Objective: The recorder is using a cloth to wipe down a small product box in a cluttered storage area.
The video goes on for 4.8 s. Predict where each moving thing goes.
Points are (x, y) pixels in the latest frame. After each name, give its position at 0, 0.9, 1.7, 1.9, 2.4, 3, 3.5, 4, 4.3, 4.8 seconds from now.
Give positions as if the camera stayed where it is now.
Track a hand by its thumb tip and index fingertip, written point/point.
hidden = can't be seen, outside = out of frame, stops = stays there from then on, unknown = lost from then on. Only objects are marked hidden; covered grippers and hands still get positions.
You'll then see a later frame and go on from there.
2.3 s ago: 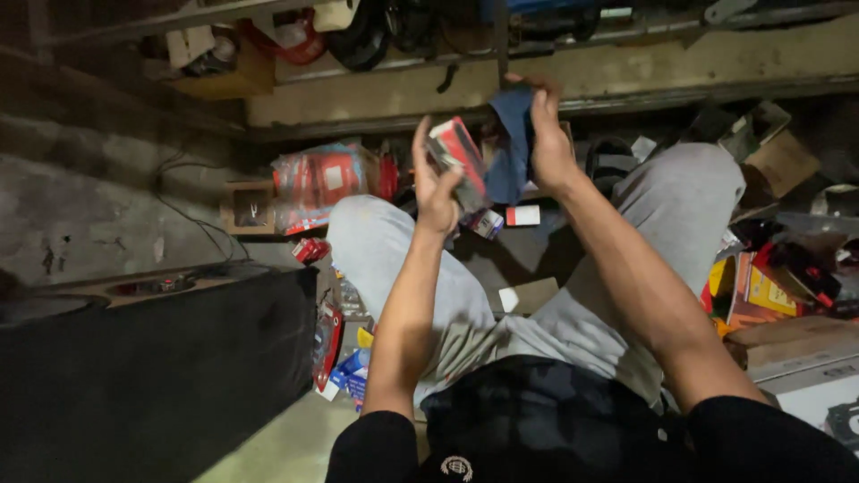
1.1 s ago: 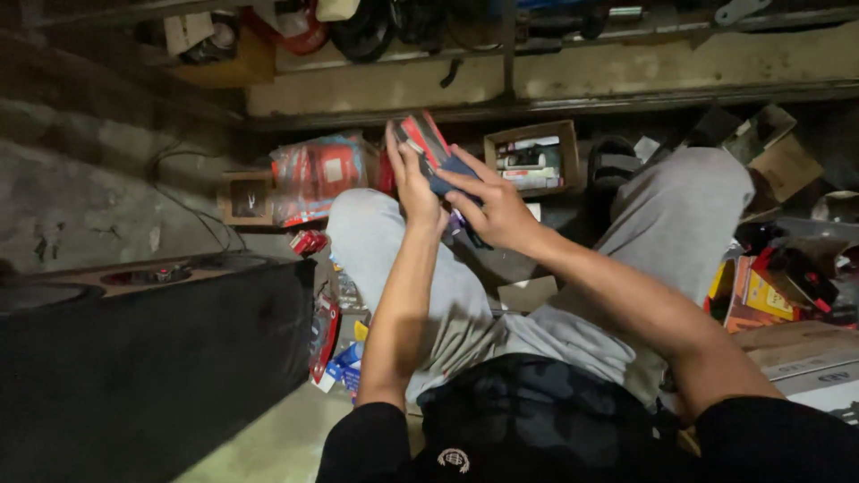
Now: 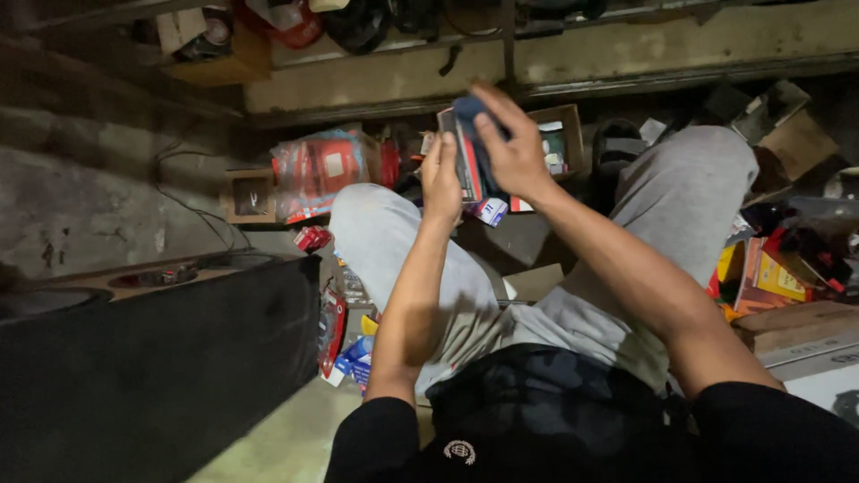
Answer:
dark blue cloth: (475, 123) (440, 146) (476, 129) (461, 165) (464, 161) (480, 148) (491, 136) (476, 151) (469, 162) (505, 151)
small black box with red stripe: (459, 157) (430, 129) (463, 163) (440, 132) (442, 139) (453, 151) (476, 172) (469, 149) (461, 136) (480, 156)
left hand: (444, 138)/(455, 123) (397, 135)/(428, 123) (439, 140)/(461, 135) (417, 141)/(447, 140) (425, 147)/(435, 133) (423, 148)/(419, 127) (463, 146)/(470, 121) (445, 140)/(469, 135) (439, 139)/(454, 124) (490, 166)/(474, 123)
right hand: (479, 122)/(476, 94) (452, 165)/(443, 140) (476, 145)/(475, 110) (455, 188)/(448, 149) (464, 178)/(459, 144) (473, 164)/(468, 134) (485, 143)/(485, 117) (472, 170)/(468, 139) (466, 176)/(459, 148) (510, 116)/(508, 102)

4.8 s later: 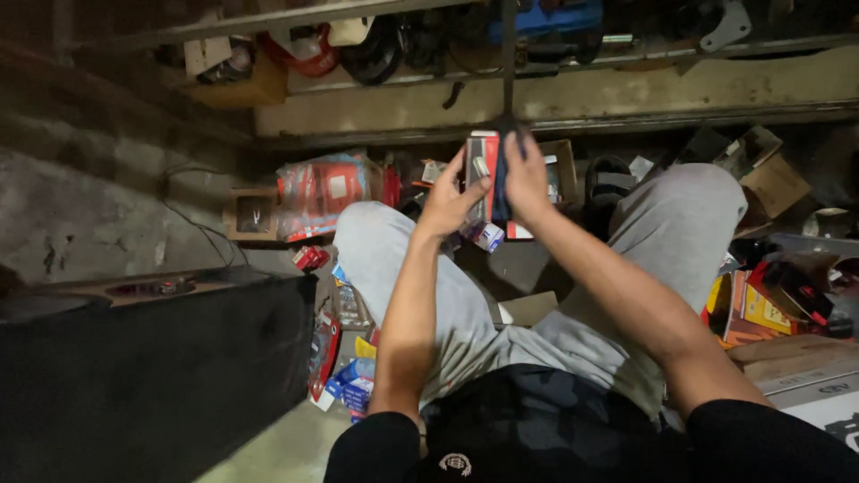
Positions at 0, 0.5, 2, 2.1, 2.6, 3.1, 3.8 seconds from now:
dark blue cloth: (506, 168) (497, 158) (499, 148) (500, 154) (527, 135) (515, 143) (501, 164)
small black box with red stripe: (482, 172) (477, 182) (450, 160) (443, 157) (474, 157) (456, 148) (459, 163)
left hand: (491, 181)/(477, 141) (489, 201)/(486, 164) (451, 159)/(448, 139) (432, 155)/(437, 134) (471, 167)/(449, 146) (445, 154)/(433, 145) (425, 173)/(449, 146)
right hand: (512, 135)/(510, 122) (493, 168)/(483, 146) (488, 154)/(488, 129) (495, 146)/(496, 123) (508, 136)/(524, 107) (517, 127)/(521, 110) (507, 139)/(502, 121)

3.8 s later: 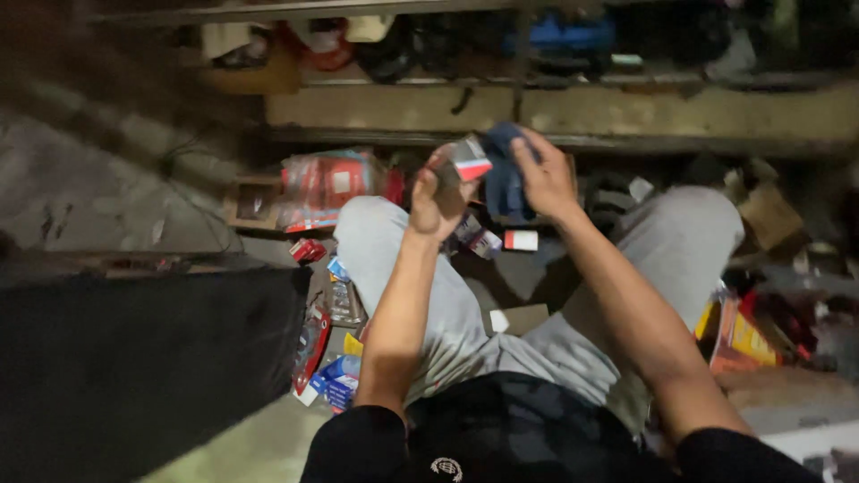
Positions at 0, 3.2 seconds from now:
dark blue cloth: (505, 168) (397, 161)
left hand: (429, 171)/(455, 146) (385, 143)/(384, 139)

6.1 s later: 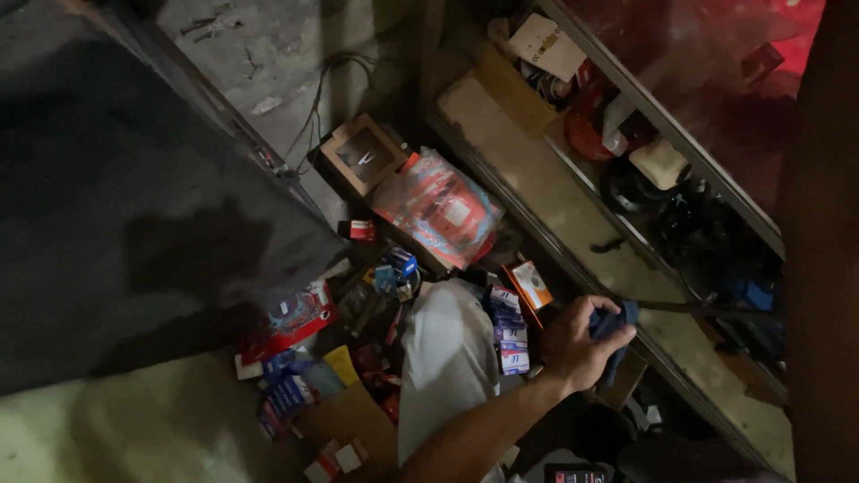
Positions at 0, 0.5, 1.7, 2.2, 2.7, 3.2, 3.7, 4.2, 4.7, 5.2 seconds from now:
dark blue cloth: (612, 330) (596, 335) (756, 402) (771, 424) (785, 444) (799, 462) (784, 455) (696, 451) (719, 452) (680, 467)
small black box with red and multicolor stripes: hidden hidden (436, 326) (436, 326) (429, 298) (435, 314) (582, 369) outside outside (754, 460)
left hand: (630, 330)/(613, 311) (611, 325)/(601, 306) (709, 441)/(711, 377) (413, 302)/(402, 288) (422, 311)/(418, 311) (418, 326)/(407, 306) (510, 345)/(507, 291) (691, 407)/(703, 352) (711, 414)/(716, 374) (667, 383)/(671, 360)

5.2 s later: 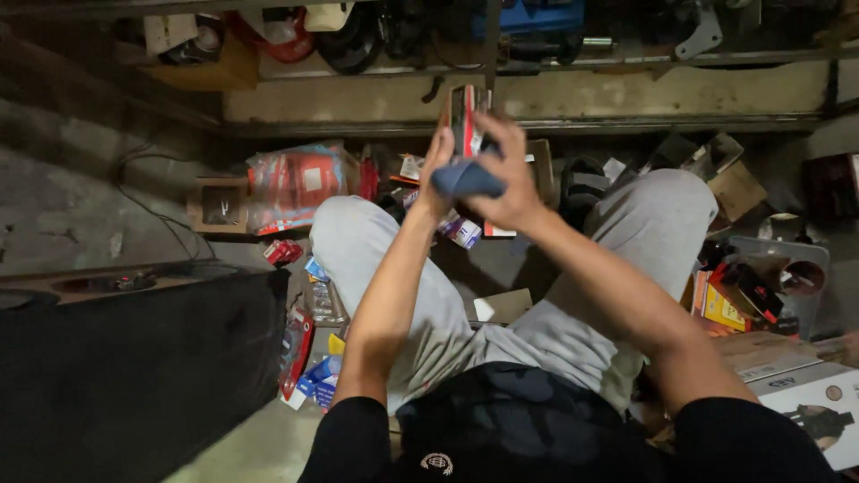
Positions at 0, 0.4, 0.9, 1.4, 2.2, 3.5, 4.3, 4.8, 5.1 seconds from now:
dark blue cloth: (467, 178) (471, 183) (496, 143) (530, 120) (484, 118) (487, 129) (493, 134) (480, 143) (498, 124)
small black box with red and multicolor stripes: (467, 130) (477, 133) (472, 142) (469, 143) (473, 174) (476, 172) (463, 162) (462, 169) (464, 157)
left hand: (451, 133)/(463, 111) (463, 139)/(471, 111) (473, 156)/(472, 120) (456, 156)/(458, 111) (447, 154)/(453, 133) (446, 151)/(458, 128) (469, 207)/(472, 144) (462, 211)/(452, 125) (474, 197)/(455, 124)
right hand: (476, 171)/(497, 120) (483, 166)/(491, 135) (488, 165)/(495, 125) (528, 108)/(550, 83) (465, 150)/(471, 116) (473, 142)/(493, 118) (482, 155)/(482, 123) (476, 151)/(477, 121) (485, 119)/(488, 102)

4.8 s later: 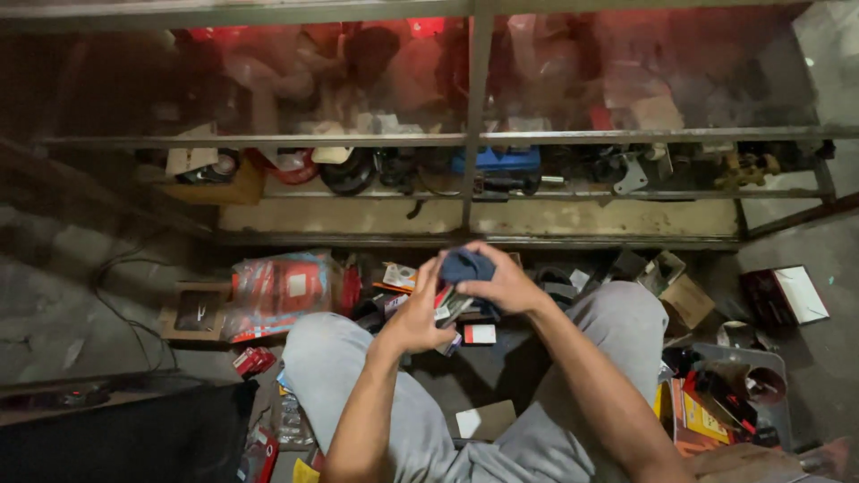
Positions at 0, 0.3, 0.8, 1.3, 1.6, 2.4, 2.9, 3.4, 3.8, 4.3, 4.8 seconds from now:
dark blue cloth: (466, 267) (482, 249) (482, 267) (484, 256) (452, 301) (494, 259) (474, 267) (466, 288) (496, 249) (505, 239) (499, 243)
small black box with red and multicolor stripes: (450, 303) (453, 288) (463, 288) (469, 301) (433, 262) (468, 295) (443, 268) (420, 254) (468, 287) (476, 293) (471, 302)
left hand: (452, 329)/(440, 252) (462, 316)/(443, 250) (448, 267)/(448, 245) (453, 269)/(457, 249) (410, 258)/(416, 241) (458, 272)/(458, 247) (419, 259)/(420, 241) (399, 260)/(423, 242) (458, 276)/(462, 251) (464, 282)/(470, 255) (480, 304)/(473, 253)
right hand: (463, 275)/(462, 247) (470, 246)/(471, 230) (476, 269)/(487, 248) (470, 270)/(485, 248) (447, 310)/(456, 284) (487, 249)/(491, 234) (477, 267)/(484, 248) (464, 294)/(464, 272) (484, 262)/(495, 242) (497, 239)/(508, 229) (488, 242)/(497, 227)

